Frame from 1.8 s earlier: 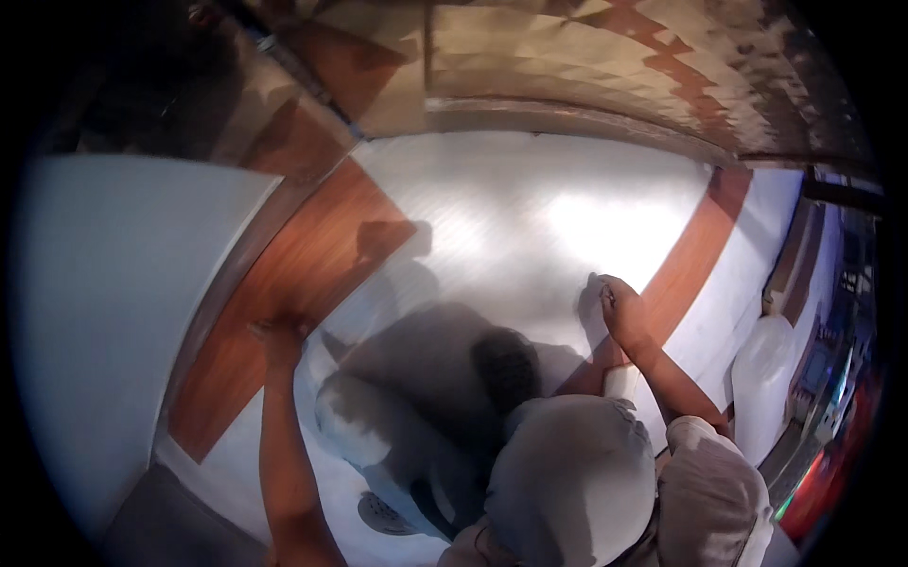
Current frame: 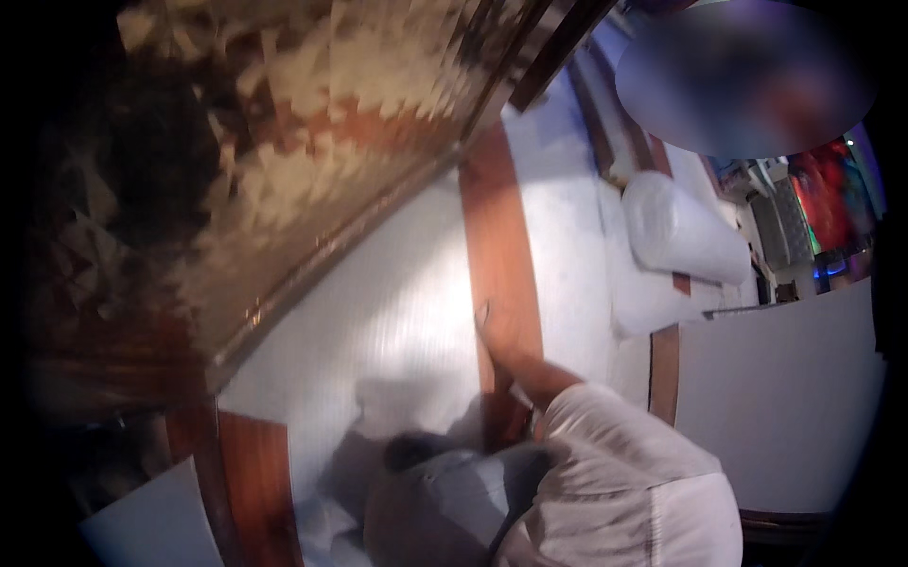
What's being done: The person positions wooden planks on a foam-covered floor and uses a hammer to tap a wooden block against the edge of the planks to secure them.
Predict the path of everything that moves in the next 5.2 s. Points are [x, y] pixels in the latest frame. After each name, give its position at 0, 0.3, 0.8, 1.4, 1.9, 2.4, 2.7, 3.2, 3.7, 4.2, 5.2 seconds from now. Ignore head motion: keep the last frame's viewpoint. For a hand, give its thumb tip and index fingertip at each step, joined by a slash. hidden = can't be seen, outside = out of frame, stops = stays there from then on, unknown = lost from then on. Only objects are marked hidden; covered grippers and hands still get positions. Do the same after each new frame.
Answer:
reddish-brown wooden floor plank: [260, 503] [251, 437] [254, 468] [274, 535] [275, 541] [272, 538] [280, 542] [275, 490] [284, 509] [281, 541] [271, 536]
gold faceted mirrored door: [270, 149] [270, 149] [270, 149] [219, 86] [228, 171] [206, 205] [192, 172] [153, 109] [143, 127] [130, 233] [175, 342]
left hand: [281, 510]/[270, 516] [277, 481]/[263, 487] [285, 495]/[269, 502] [315, 521]/[291, 530] [319, 527]/[295, 537] [320, 530]/[295, 540] [320, 527]/[296, 533] [323, 518]/[306, 523] [322, 523]/[304, 529] [327, 530]/[309, 537] [309, 560]/[306, 556]
right hand: [485, 308]/[490, 311] [463, 314]/[470, 312] [456, 300]/[460, 298] [349, 66]/[372, 26] [301, 46]/[327, 4] [296, 46]/[306, 11] [276, 44]/[287, 2] [255, 59]/[264, 19] [245, 53]/[252, 17] [226, 62]/[221, 40] [278, 426]/[283, 423]

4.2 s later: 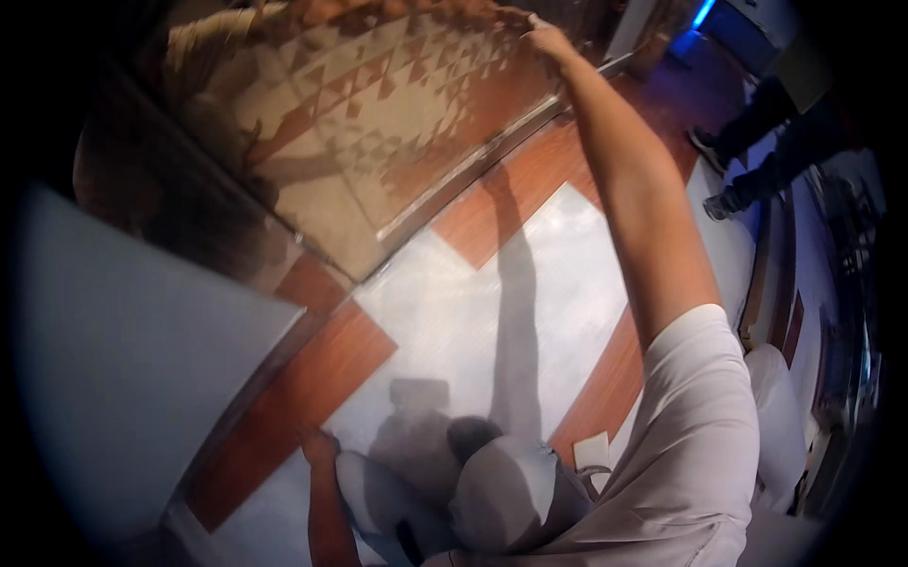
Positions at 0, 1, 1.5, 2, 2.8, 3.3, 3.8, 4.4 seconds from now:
reddish-brown wooden floor plank: [287, 411] [285, 401] [316, 419] [341, 377] [355, 355] [354, 348] stops
gold faceted mirrored door: [376, 106] [374, 210] stops
left hand: [331, 434]/[311, 427] [292, 442]/[291, 437] [271, 480]/[273, 469] [310, 455]/[313, 445] [309, 442]/[311, 431] [302, 433]/[302, 421] stops
right hand: [521, 35]/[520, 15] [378, 331]/[384, 333] [412, 360]/[412, 363] [480, 277]/[489, 272] [477, 301]/[478, 283] [477, 301]/[477, 283] [485, 290]/[482, 270] [482, 284]/[480, 264]

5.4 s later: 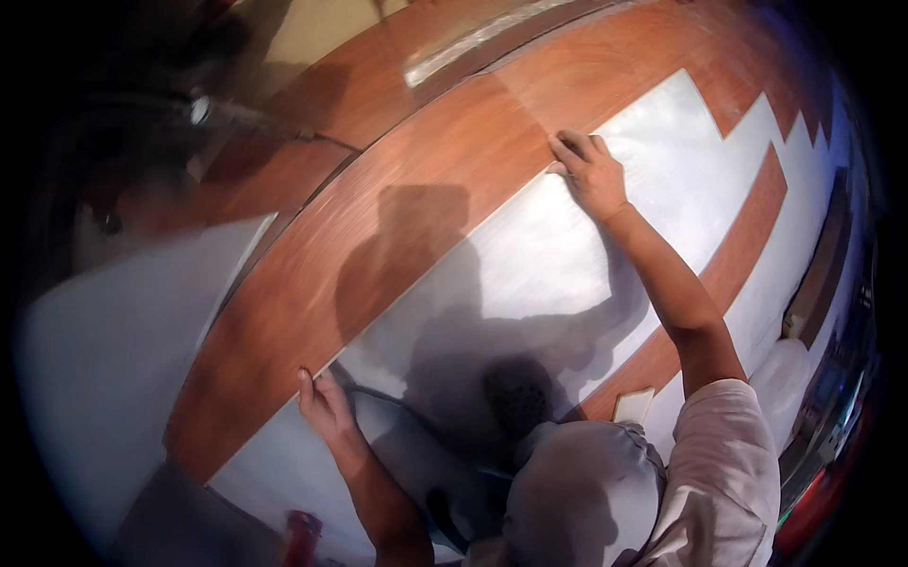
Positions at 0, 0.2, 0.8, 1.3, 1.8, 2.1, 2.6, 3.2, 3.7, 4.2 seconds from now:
reddish-brown wooden floor plank: [355, 252] [356, 253] [367, 255] [370, 255] [370, 252] [371, 248] [371, 253] [367, 251] [340, 271] [331, 263]
left hand: [298, 374]/[294, 352] [302, 368]/[290, 348] [317, 353]/[312, 343] [322, 343]/[324, 336] [323, 345]/[323, 335] [318, 351]/[322, 342] [321, 348]/[330, 338] [346, 320]/[324, 312] [383, 301]/[328, 266] [380, 276]/[354, 251]
right hand: [552, 166]/[554, 140] [556, 167]/[557, 139] [562, 165]/[554, 137] [566, 162]/[554, 135] [565, 163]/[557, 139] [561, 165]/[554, 139] [567, 169]/[549, 145] [574, 166]/[551, 140] [506, 169]/[485, 147] [466, 165]/[445, 150]

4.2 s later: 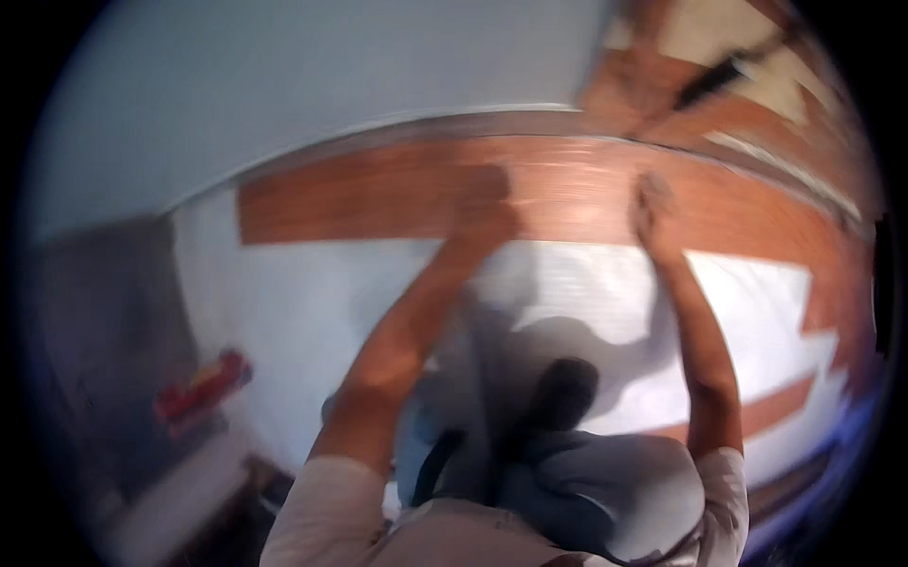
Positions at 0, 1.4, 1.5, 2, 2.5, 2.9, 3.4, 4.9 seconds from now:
claw hammer: hidden hidden hidden hidden hidden hidden [524, 497] [578, 470]
cream rectangular tapping block: [616, 467] [616, 467] [616, 467] [616, 467] [616, 467] [616, 467] [616, 467] [604, 447]
left hand: [521, 227]/[514, 193] [392, 255]/[383, 229] [337, 286]/[330, 271] [266, 356]/[266, 345] [310, 317]/[299, 302] [301, 248]/[267, 240] [268, 261]/[249, 257] [293, 300]/[289, 271]
right hand: [644, 200]/[639, 179] [615, 206]/[623, 180] [613, 205]/[621, 180] [617, 204]/[618, 179] [670, 247]/[670, 218] [650, 349]/[652, 333] [475, 458]/[471, 455] [567, 472]/[590, 467]

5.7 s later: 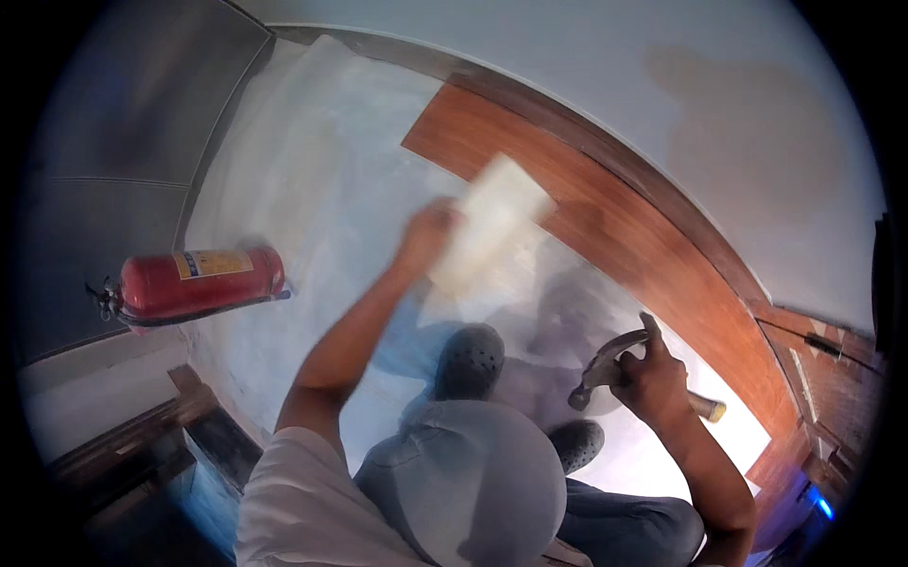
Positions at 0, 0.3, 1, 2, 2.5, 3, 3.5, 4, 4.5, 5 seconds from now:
claw hammer: [631, 369] [633, 350] [564, 271] [346, 104] [353, 96] [362, 112] [604, 238] [655, 445] [658, 460] [660, 459]
cream rectangular tapping block: [490, 224] [387, 124] [406, 111] [403, 112] [402, 111] [417, 110] [435, 108] [409, 94] [547, 172] [696, 391]
left hand: [458, 215]/[456, 206] [364, 116]/[361, 110] [400, 123]/[375, 104] [348, 124]/[344, 110] [351, 114]/[350, 102] [360, 134]/[355, 123] [431, 141]/[413, 114] [403, 116]/[389, 83] [492, 189]/[526, 150] [670, 384]/[704, 373]
right hand: [618, 380]/[624, 366] [628, 362]/[639, 352] [554, 272]/[565, 253] [420, 156]/[415, 132] [419, 152]/[418, 131] [419, 150]/[424, 134] [578, 243]/[587, 251] [649, 454]/[653, 453] [657, 454]/[651, 462] [669, 457]/[658, 461]

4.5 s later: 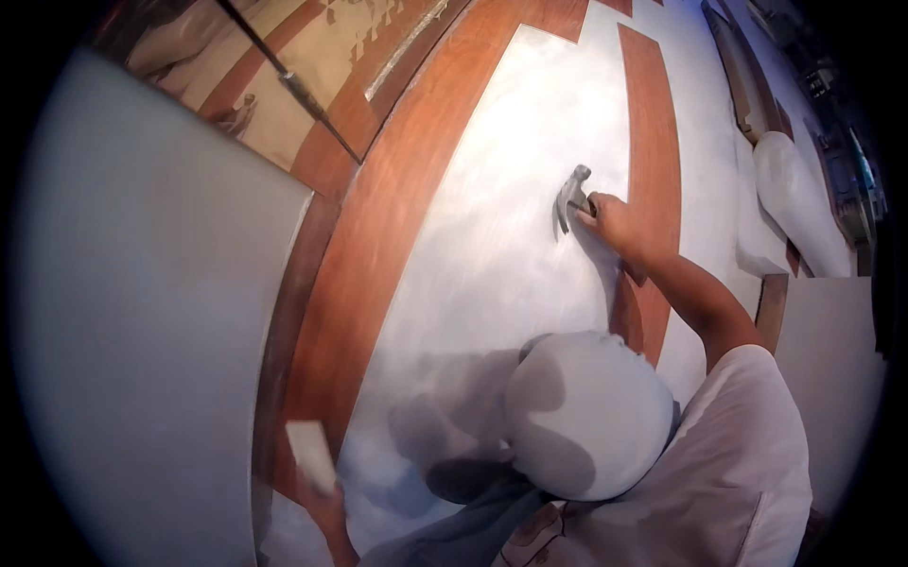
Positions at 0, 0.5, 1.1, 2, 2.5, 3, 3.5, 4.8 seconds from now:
claw hammer: [590, 208] [590, 194] [587, 195] [588, 190] [588, 196] [583, 175] [587, 185] [589, 141]
cream rectangular tapping block: [311, 454] [481, 203] [504, 211] [504, 211] [504, 211] [506, 206] [500, 132] [515, 105]
left hand: [338, 486]/[302, 467] [481, 248]/[457, 196] [466, 171]/[462, 145] [473, 127]/[455, 102] [475, 130]/[455, 107] [517, 247]/[485, 201] [478, 151]/[507, 111] [503, 61]/[507, 47]
right hand: [582, 213]/[596, 214] [586, 182]/[596, 192] [600, 186]/[606, 197] [607, 198]/[612, 206] [606, 197]/[611, 204] [583, 216]/[594, 210] [577, 228]/[588, 218] [587, 181]/[590, 183]

